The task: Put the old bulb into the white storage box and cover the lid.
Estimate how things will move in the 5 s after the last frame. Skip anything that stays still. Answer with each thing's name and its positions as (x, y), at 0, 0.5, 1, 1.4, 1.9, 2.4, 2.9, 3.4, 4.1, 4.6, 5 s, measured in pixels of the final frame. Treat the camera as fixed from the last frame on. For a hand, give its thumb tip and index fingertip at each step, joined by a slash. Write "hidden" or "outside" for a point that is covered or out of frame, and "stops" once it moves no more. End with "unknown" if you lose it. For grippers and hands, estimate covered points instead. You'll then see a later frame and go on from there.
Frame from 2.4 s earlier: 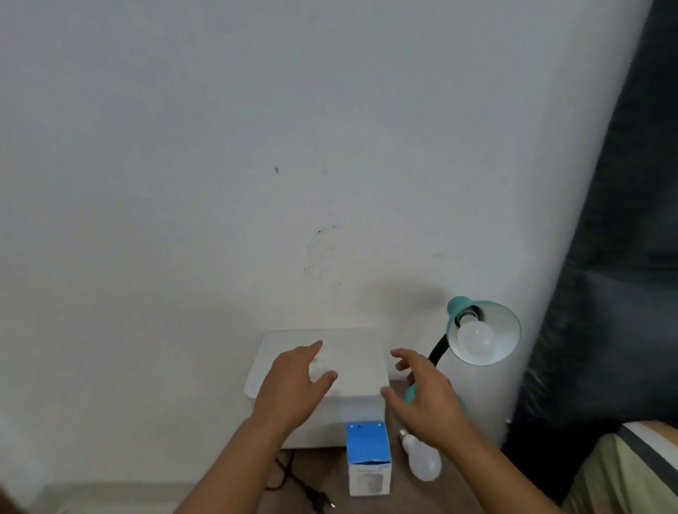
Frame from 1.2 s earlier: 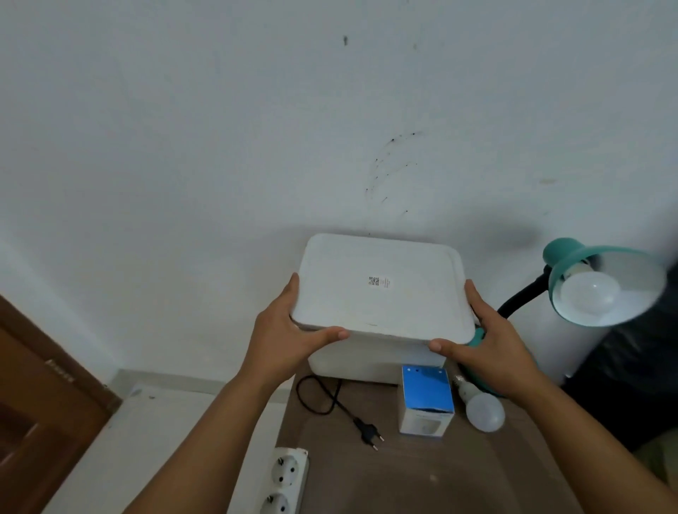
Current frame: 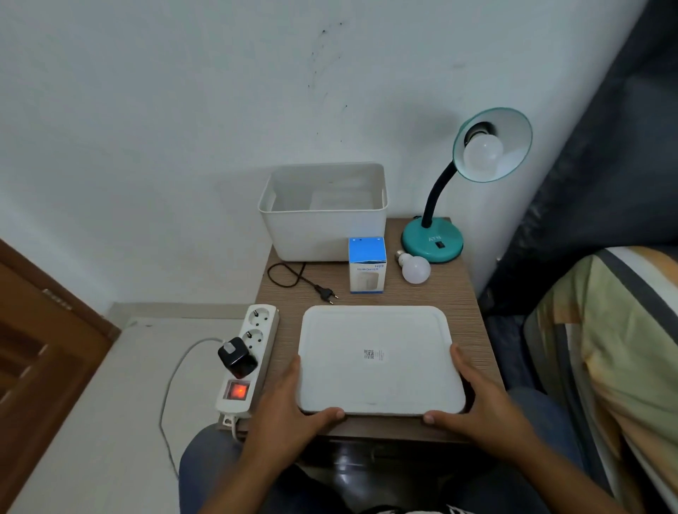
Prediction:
white storage box lid: (379, 359) (376, 366) (379, 369) (379, 369) (379, 369) (379, 369) (379, 369) (379, 369) (379, 369) (378, 363) (374, 298)
white light bulb: (414, 268) (414, 268) (414, 268) (414, 268) (414, 225) (361, 190) (360, 202) (366, 198) stops
left hand: (344, 409)/(301, 348) (344, 412)/(301, 360) (324, 297)/(296, 272) (308, 208)/(263, 193) (308, 205)/(264, 192) (302, 206)/(261, 191) (303, 206)/(261, 192) (302, 238)/(262, 204) (346, 417)/(298, 350) (337, 414)/(294, 352) (327, 346)/(280, 285)
right hand: (423, 419)/(455, 340) (418, 416)/(447, 346) (427, 319)/(437, 291) (408, 278)/(423, 248) (406, 246)/(417, 214) (352, 199)/(361, 174) (352, 212)/(360, 189) (384, 231)/(389, 205) (419, 416)/(431, 351) (425, 429)/(449, 345) (424, 350)/(453, 271)

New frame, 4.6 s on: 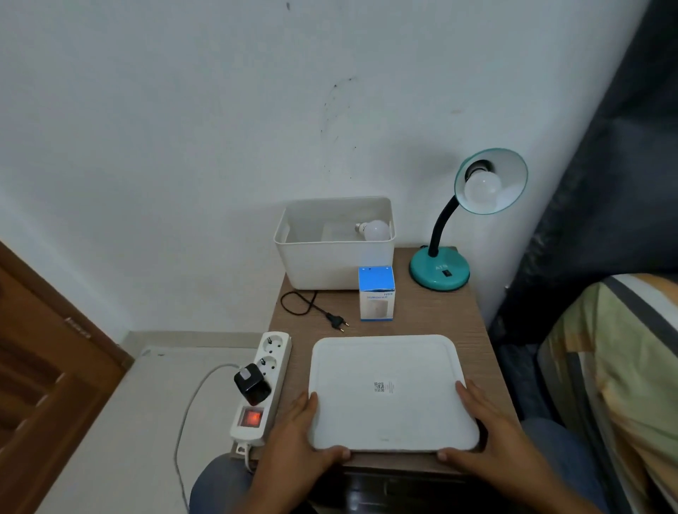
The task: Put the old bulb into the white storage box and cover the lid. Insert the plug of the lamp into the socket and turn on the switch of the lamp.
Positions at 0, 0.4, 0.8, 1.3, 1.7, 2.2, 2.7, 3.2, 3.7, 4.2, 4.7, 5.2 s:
white storage box lid: (390, 392) (384, 325) (352, 249) (341, 222) (338, 223) (335, 222) stops
black lamp plug: (336, 321) (336, 321) (336, 321) (336, 321) (336, 321) (336, 321) (336, 321) (330, 319) (332, 320) (296, 310) (269, 333) (265, 338)
left hand: (350, 442)/(307, 379) (340, 372)/(295, 312) (312, 277)/(281, 232) (307, 240)/(282, 211) (304, 243)/(278, 218) (299, 245)/(289, 223) (263, 309)/(253, 285) (262, 355)/(267, 332) (263, 355)/(263, 334) stops
right hand: (438, 457)/(459, 372) (434, 376)/(460, 298) (389, 275)/(413, 224) (369, 233)/(392, 203) (367, 233)/(389, 206) (366, 241)/(387, 210) (344, 290)/(340, 275) (330, 323)/(325, 308) (323, 323)/(323, 317) (292, 315)/(292, 305) (272, 335)/(263, 330) (268, 338)/(260, 338)

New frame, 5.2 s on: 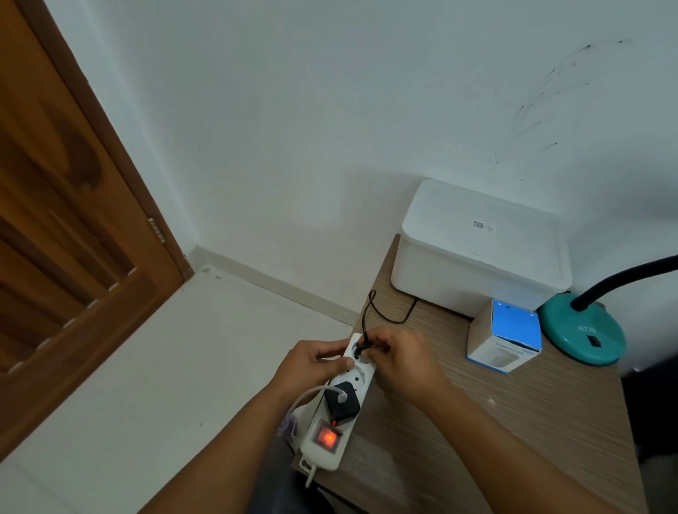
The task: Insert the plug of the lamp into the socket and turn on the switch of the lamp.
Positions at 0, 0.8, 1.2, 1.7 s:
left hand: (351, 363)/(355, 341) (354, 362)/(358, 341) (357, 340)/(355, 323) (510, 412)/(515, 392)
right hand: (365, 349)/(356, 343) (364, 351)/(357, 347) (407, 377)/(400, 353) (569, 440)/(564, 420)

